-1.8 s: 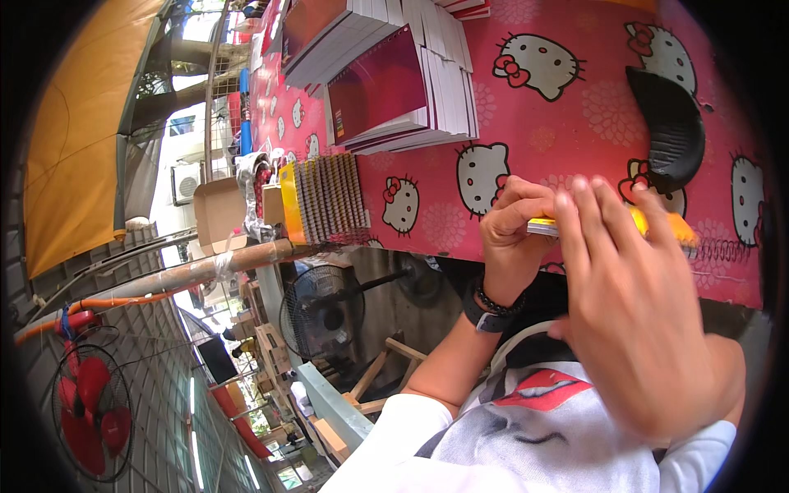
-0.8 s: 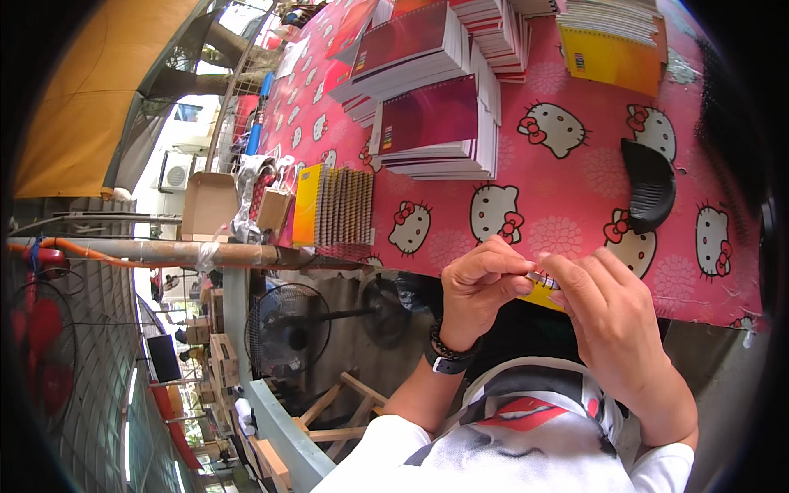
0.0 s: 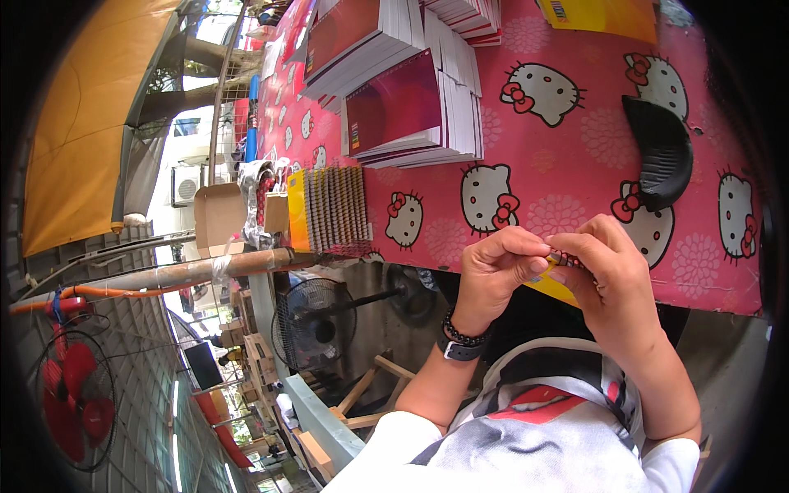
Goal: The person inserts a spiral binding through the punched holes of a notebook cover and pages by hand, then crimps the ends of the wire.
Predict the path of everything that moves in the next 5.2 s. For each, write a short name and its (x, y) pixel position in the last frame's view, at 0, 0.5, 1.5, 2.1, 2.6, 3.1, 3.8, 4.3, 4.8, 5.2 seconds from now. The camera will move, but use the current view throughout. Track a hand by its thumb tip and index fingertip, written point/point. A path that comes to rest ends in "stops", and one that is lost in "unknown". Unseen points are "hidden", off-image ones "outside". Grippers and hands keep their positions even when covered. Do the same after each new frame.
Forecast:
yellow notebook: (554, 282) (557, 288) (299, 204) (296, 212) stops
yellow notebook: (599, 16) (599, 16) (599, 16) (588, 1) (548, 211) (535, 224) (580, 227) (585, 208) (578, 222) (576, 230)
black spiral coil: (567, 260) (581, 265) (311, 205) (306, 211) stops
black spiral coil: hidden hidden hidden hidden hidden hidden hidden (700, 197) (655, 214) (653, 230)
left hand: (544, 265)/(542, 249) (549, 267)/(537, 247) (291, 236)/(285, 233) (338, 213)/(321, 205) (545, 211)/(531, 185) (567, 230)/(572, 200) (578, 227)/(588, 202) (577, 208)/(578, 191) (573, 213)/(575, 201) (582, 227)/(580, 204)
right hand: (565, 264)/(560, 242) (552, 270)/(564, 250) (628, 209)/(628, 185) outside (596, 197)/(597, 183) (592, 200)/(595, 200) unknown

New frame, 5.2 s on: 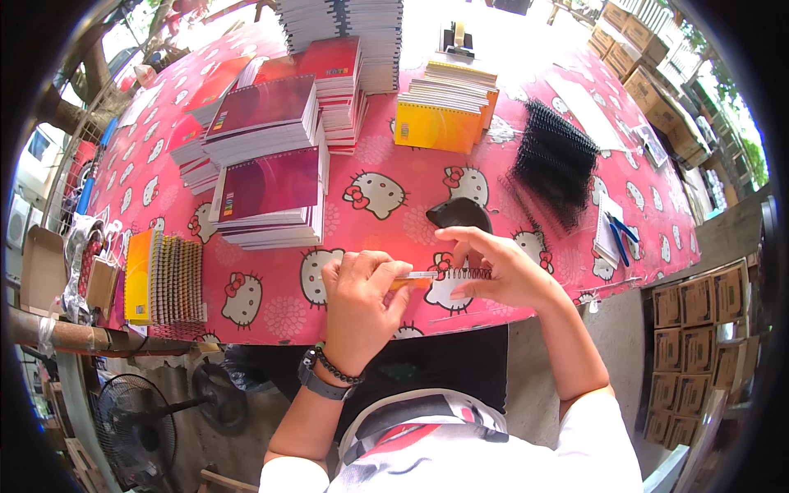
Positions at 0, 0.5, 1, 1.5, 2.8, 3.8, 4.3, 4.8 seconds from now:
yellow notebook: (412, 280) (375, 289) (374, 285) (386, 295) (397, 293) (393, 311) (399, 328) (371, 349)
black curved rubber pad: (461, 216) (461, 216) (437, 235) (467, 297) (422, 265) (460, 203) stops
black spiral coil: (466, 274) (474, 302) (476, 300) (461, 311) (422, 290) (400, 282) (407, 289) (390, 293)
left hand: (410, 285)/(410, 266) (438, 307)/(433, 289) (440, 302)/(432, 288) (410, 304)/(403, 286) (360, 284)/(353, 259) (376, 289)/(374, 274) (383, 298)/(383, 290) (371, 298)/(364, 285)
right hand: (461, 274)/(444, 247) (454, 254)/(443, 217) (439, 268)/(434, 216) (487, 298)/(446, 287) (425, 280)/(409, 263) (393, 294)/(390, 270) (386, 302)/(396, 281) (380, 299)/(378, 286)

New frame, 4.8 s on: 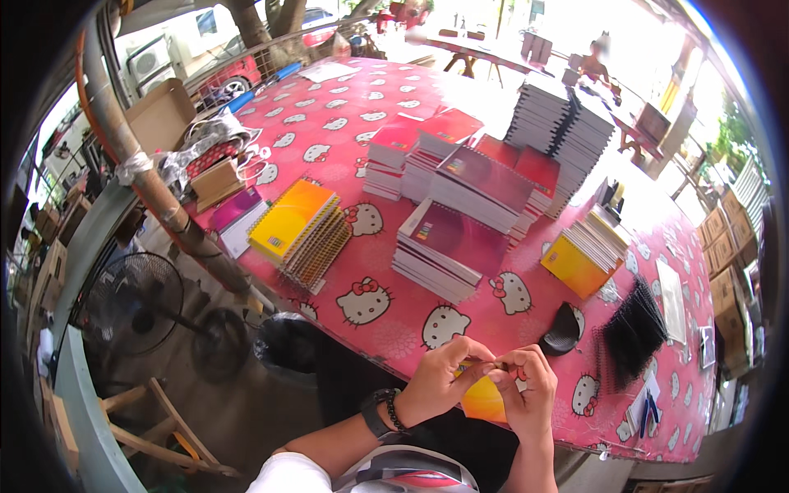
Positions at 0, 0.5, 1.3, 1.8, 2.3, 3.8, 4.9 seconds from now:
yellow notebook: (485, 397) (283, 224) (295, 201) (338, 208) stops
yellow notebook: (573, 266) (573, 266) (573, 266) (577, 262) (488, 363) (499, 362) (491, 364)
black spiral coil: (499, 367) (278, 229) hidden hidden (295, 200) stops
black spiral coil: hidden hidden hidden hidden hidden (547, 385) (534, 397)
left hand: (490, 363)/(487, 352) (305, 177)/(308, 182) (294, 244)/(282, 180) (375, 266)/(350, 204) (484, 367)/(485, 341) (519, 378)/(524, 369) (510, 383)/(519, 375)
right hand: (495, 368)/(500, 358) (500, 373)/(508, 349) (551, 357)/(554, 350) (590, 265)/(597, 261) (520, 370)/(523, 364) (537, 383)/(539, 367) (525, 394)/(528, 374)

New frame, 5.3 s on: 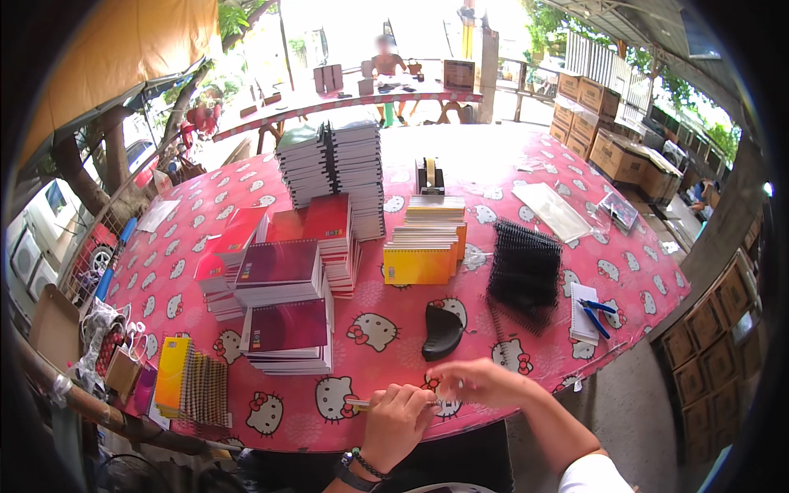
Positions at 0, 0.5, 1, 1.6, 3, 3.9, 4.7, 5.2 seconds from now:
yellow notebook: (388, 404) (390, 403) (397, 404) (395, 407) (398, 403) (363, 393) (374, 406) (163, 369)
black curved rubber pad: (441, 332) (438, 334) (443, 350) (446, 401) (420, 357) (429, 352) stops
black spiral coil: (456, 401) (472, 412) (469, 410) (443, 417) (402, 392) (376, 391) (376, 402) (143, 356)
left hand: (435, 411)/(430, 396) (438, 412)/(434, 393) (428, 412)/(421, 399) (409, 412)/(400, 378) (353, 397)/(351, 380) (354, 395)/(352, 381) (378, 406)/(369, 395) (141, 395)/(132, 385)
right hand: (449, 393)/(433, 371) (436, 367)/(430, 318) (446, 372)/(437, 345) (449, 405)/(434, 389) (403, 384)/(401, 346) (364, 402)/(367, 384) (390, 409)/(381, 397) (433, 362)/(428, 336)

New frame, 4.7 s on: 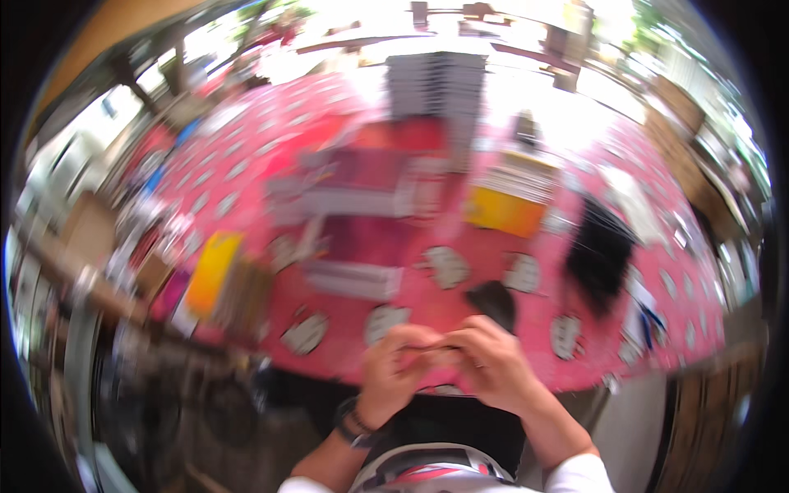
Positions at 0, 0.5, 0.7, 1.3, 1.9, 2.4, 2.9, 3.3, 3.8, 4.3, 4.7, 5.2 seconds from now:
yellow notebook: (429, 352) (198, 277) (212, 282) (205, 282) stops
yellow notebook: (504, 212) (504, 212) (504, 212) (504, 201) (452, 351) (445, 356) (453, 344) (454, 345) (457, 348) (435, 348) (437, 345) (442, 354)
black curved rubber pad: (493, 302) (493, 302) (493, 302) (493, 302) (493, 302) (493, 302) (493, 302) (493, 302) (493, 302) (484, 313) (469, 310) (505, 364)
black spiral coil: (434, 349) (175, 263) (192, 275) (195, 279) (195, 279) hidden hidden hidden hidden hidden hidden hidden
black spiral coil: hidden hidden hidden hidden hidden (558, 278) (569, 287) (518, 347) (509, 352) (516, 371) (514, 375) (509, 379)
left hand: (433, 353)/(427, 340) (165, 307)/(157, 295) (179, 306)/(172, 300) (364, 344)/(339, 318) (436, 358)/(433, 332) (453, 372)/(459, 366) (460, 351)/(467, 343) (459, 350)/(464, 342) (470, 356)/(475, 341) (488, 370)/(480, 354) (482, 369)/(473, 352) (460, 366)/(449, 354)
right hand: (447, 359)/(441, 344) (499, 318)/(501, 288) (526, 283)/(522, 270) (540, 219)/(540, 212) (466, 361)/(472, 350) (554, 280)/(563, 275) (567, 294)/(568, 281) (504, 353)/(504, 338) (502, 357)/(495, 330) (494, 347)/(475, 307) (476, 337)/(471, 301) (531, 371)/(498, 352)

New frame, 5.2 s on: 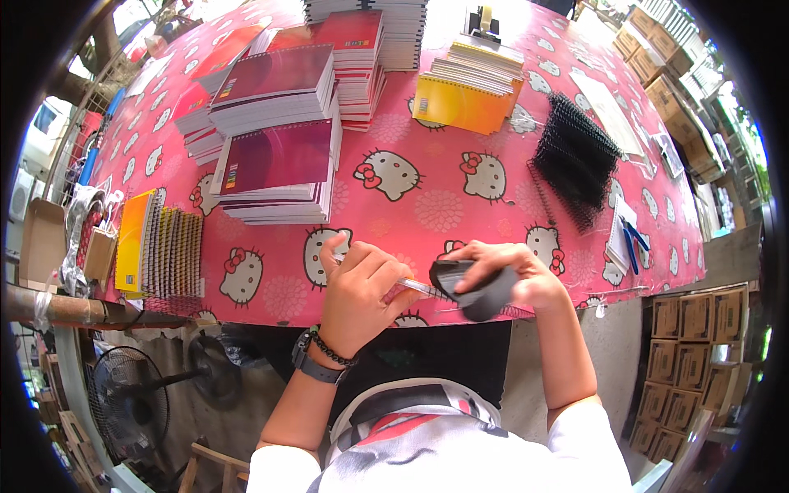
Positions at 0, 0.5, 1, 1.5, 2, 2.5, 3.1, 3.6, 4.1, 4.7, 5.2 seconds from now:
yellow notebook: (397, 279) (388, 274) (379, 272) (396, 278) (409, 274) (396, 289) (375, 294) (88, 290) (150, 215) (136, 241) (145, 257)
black curved rubber pad: (475, 288) (440, 264) (421, 258) (403, 239) (404, 218) (412, 211) stops
black spiral coil: (481, 307) (469, 304) (435, 295) (417, 274) (421, 260) (409, 266) (383, 270) (82, 277) (167, 215) (154, 240) (166, 257)
left hand: (421, 291)/(405, 278) (429, 293)/(399, 223) (383, 277)/(354, 235) (369, 269)/(360, 246) (364, 263)/(360, 234) (383, 278)/(376, 258) (371, 276)/(362, 252) (45, 265)/(49, 250) (174, 227)/(129, 186) (106, 289)/(120, 255) (115, 303)/(132, 261)
right hand: (507, 299)/(465, 273) (472, 288)/(441, 263) (453, 278)/(422, 255) (430, 262)/(403, 242) (407, 247)/(405, 205) (389, 280)/(393, 254) (384, 287)/(378, 253) (471, 247)/(471, 212) (461, 240)/(461, 209) (155, 202)/(162, 183) (149, 190)/(159, 202)

